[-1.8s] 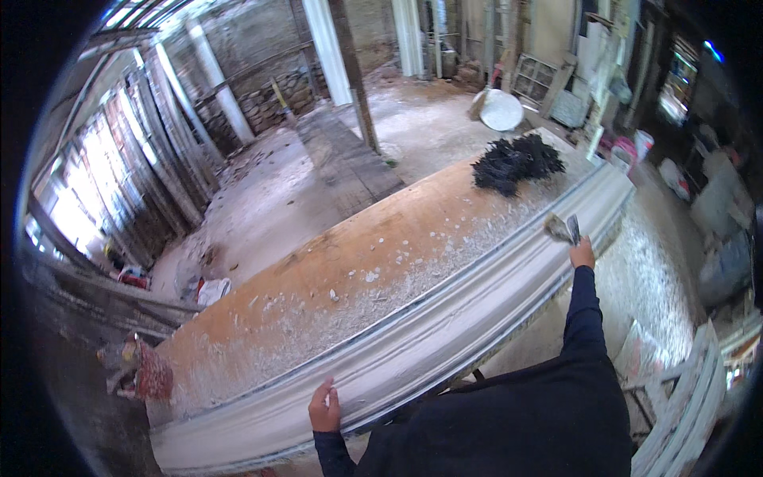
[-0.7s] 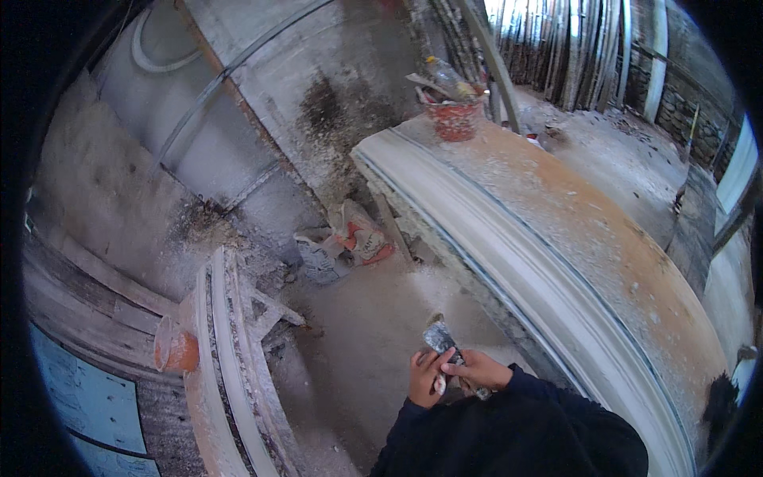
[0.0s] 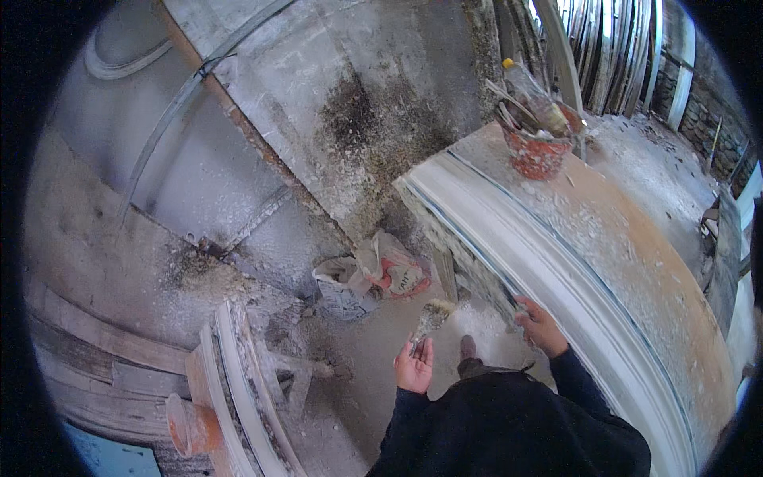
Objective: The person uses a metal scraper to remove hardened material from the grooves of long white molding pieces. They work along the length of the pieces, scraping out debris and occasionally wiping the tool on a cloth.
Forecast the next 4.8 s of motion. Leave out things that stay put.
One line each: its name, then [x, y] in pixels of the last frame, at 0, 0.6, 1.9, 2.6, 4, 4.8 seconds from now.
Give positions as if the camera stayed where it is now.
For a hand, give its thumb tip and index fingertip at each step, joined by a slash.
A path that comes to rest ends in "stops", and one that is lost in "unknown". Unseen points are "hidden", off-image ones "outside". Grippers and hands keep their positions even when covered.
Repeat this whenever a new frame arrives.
metal scraper: [515, 303] [451, 235] [463, 246] [448, 234] [417, 199] [428, 192]
plaster-caked paintbrush: [429, 324] [390, 223] [418, 236] [422, 240] [389, 204] [370, 192]
left hand: [407, 347]/[412, 339] [379, 231]/[380, 227] [394, 243]/[400, 238] [401, 247]/[408, 242] [374, 212]/[377, 207] [356, 200]/[359, 195]
right hand: [519, 318]/[518, 301] [459, 248]/[464, 239] [459, 258]/[469, 253] [449, 243]/[458, 242] [418, 209]/[425, 210] [436, 198]/[442, 197]

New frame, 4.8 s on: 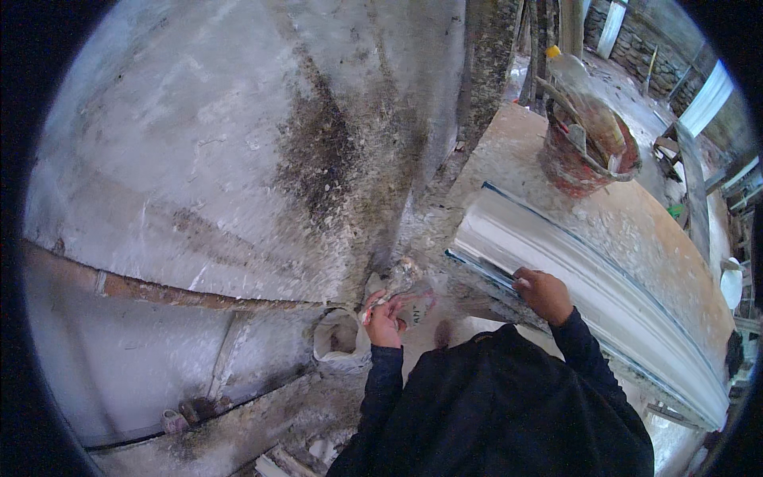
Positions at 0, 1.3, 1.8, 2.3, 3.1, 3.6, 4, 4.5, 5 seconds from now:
metal scraper: [498, 273] [544, 328] [546, 329] [558, 345] [586, 361] [576, 348] [572, 343] stops
plaster-caked paintbrush: [397, 283] [463, 314] [436, 311] [452, 288] [534, 269] [577, 262] [585, 256] [607, 242] [602, 242]
left hand: [384, 303]/[379, 291] [441, 327]/[443, 316] [417, 335]/[414, 325] [429, 320]/[426, 303] [509, 285]/[509, 271] [557, 271]/[557, 258] [570, 263]/[568, 251] [580, 242]/[575, 237] [521, 335]/[537, 338]
right hand: [517, 284]/[520, 277] [553, 346]/[551, 334] [556, 349]/[554, 335] [569, 364]/[566, 352] [590, 377]/[590, 369] [583, 367]/[583, 359] [576, 360]/[575, 352] [574, 369]/[580, 356] [576, 362]/[579, 353]

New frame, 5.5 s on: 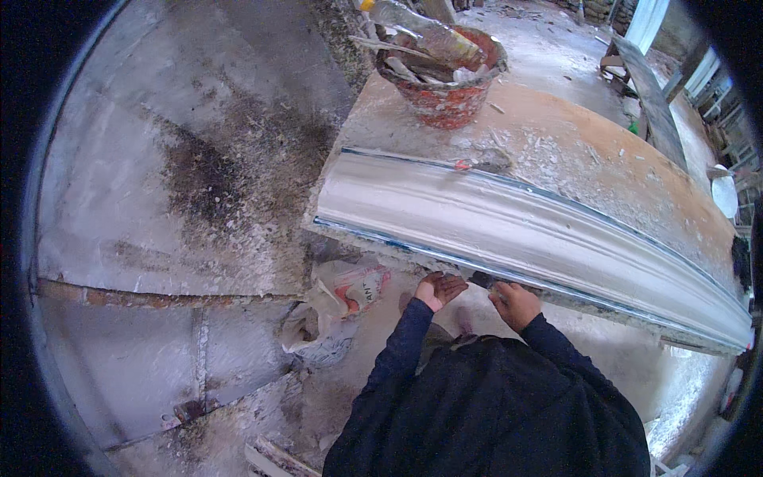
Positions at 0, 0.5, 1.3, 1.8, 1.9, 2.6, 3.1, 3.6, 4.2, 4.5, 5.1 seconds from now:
metal scraper: [484, 281] [481, 282] [455, 290] [484, 285] [470, 287] [479, 289] [465, 276] [461, 278] [434, 285] [466, 275] [450, 274]
handful of white plaster chips: hidden hidden [433, 289] [445, 286] [441, 280] [421, 282] [423, 278] [418, 279] [417, 274] [412, 276] [404, 278]
left hand: [439, 271]/[457, 277] [442, 270]/[456, 276] [430, 272]/[448, 268] [442, 272]/[456, 272] [436, 271]/[450, 270] [414, 269]/[425, 266] [419, 263]/[439, 269] [414, 262]/[433, 269] [412, 263]/[423, 262] [408, 261]/[423, 261] [397, 265]/[419, 261]
right hand: [492, 297]/[497, 286] [489, 299]/[494, 286] [480, 310]/[482, 295] [498, 302]/[503, 289] [489, 303]/[491, 290] [487, 303]/[494, 289] [476, 294]/[486, 283] [468, 294]/[477, 283] [461, 306]/[466, 290] [475, 292]/[485, 278] [466, 287]/[478, 276]

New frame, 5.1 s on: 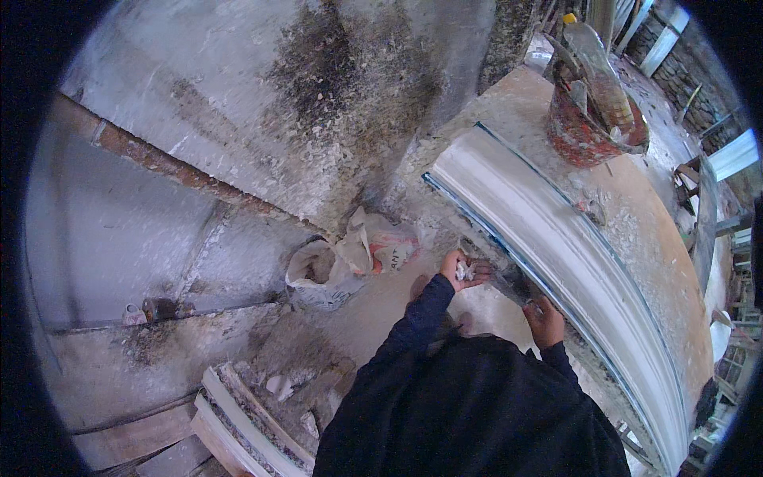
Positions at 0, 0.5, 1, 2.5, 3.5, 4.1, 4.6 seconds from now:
metal scraper: [514, 290] [516, 294] [516, 291] [532, 310] [528, 298] [520, 299] [510, 282]
left hand: [465, 256]/[484, 262] [459, 246]/[461, 255] [457, 248]/[459, 253] [464, 266]/[483, 282] [474, 257]/[491, 271] stops
right hand: [525, 308]/[535, 303] [521, 315]/[532, 306] [522, 311]/[532, 303] [536, 326]/[546, 323] [530, 311]/[538, 310] [520, 313]/[531, 311] [508, 296]/[520, 296]

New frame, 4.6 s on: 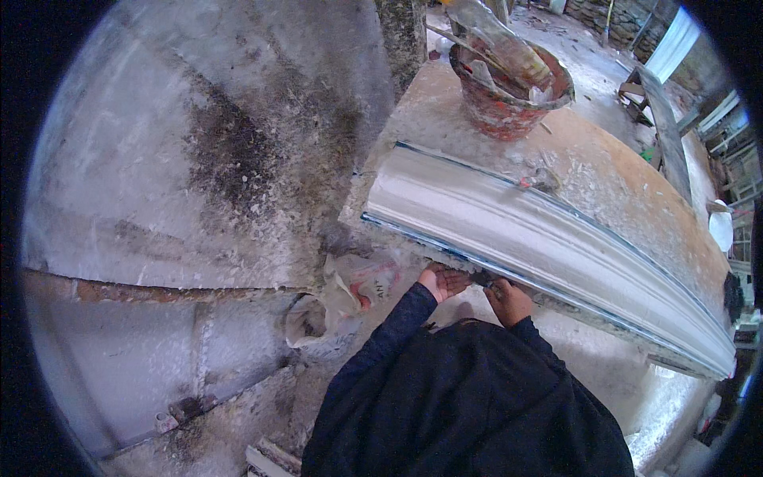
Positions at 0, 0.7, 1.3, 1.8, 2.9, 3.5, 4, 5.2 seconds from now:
metal scraper: [484, 280] [471, 288] [478, 286] [495, 291] [473, 277] [469, 277] stops
left hand: [443, 263]/[461, 272] [434, 258]/[451, 262] [339, 311]/[348, 313] [308, 314]/[317, 304] [429, 257]/[439, 265] [430, 255]/[444, 263] [429, 255]/[444, 261] [428, 256]/[434, 259]
right hand: [487, 294]/[498, 288] [482, 305]/[490, 292] [495, 304]/[501, 288] [509, 306]/[518, 294] [478, 292]/[489, 282] [478, 294]/[489, 284] [480, 291]/[491, 282] [469, 287]/[480, 278]

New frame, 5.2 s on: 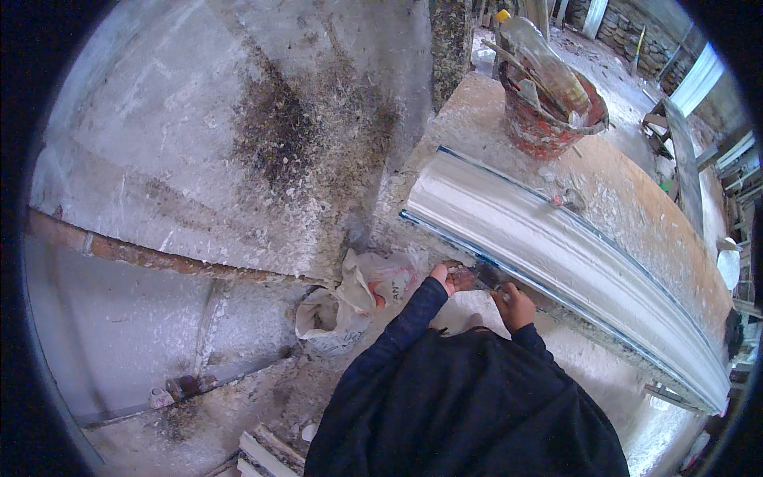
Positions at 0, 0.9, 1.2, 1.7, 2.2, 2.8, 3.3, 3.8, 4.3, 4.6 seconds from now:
metal scraper: [491, 280] [484, 283] [493, 277] [488, 288] [454, 276] [472, 272] [464, 282] [489, 280] [490, 277] [496, 280]
left hand: [454, 262]/[460, 265] [448, 264]/[456, 263] [452, 264]/[459, 264] [448, 264]/[458, 264] [444, 265]/[458, 263] [437, 274]/[441, 269] [301, 344]/[314, 333] [396, 282]/[414, 276] [429, 255]/[454, 260] [428, 256]/[453, 260]
right hand: [493, 295]/[504, 287] [496, 299]/[505, 290] [500, 293]/[510, 285] [499, 302]/[509, 293] [469, 295]/[478, 265] [482, 294]/[489, 272] [477, 304]/[483, 285] [499, 298]/[510, 281] stops

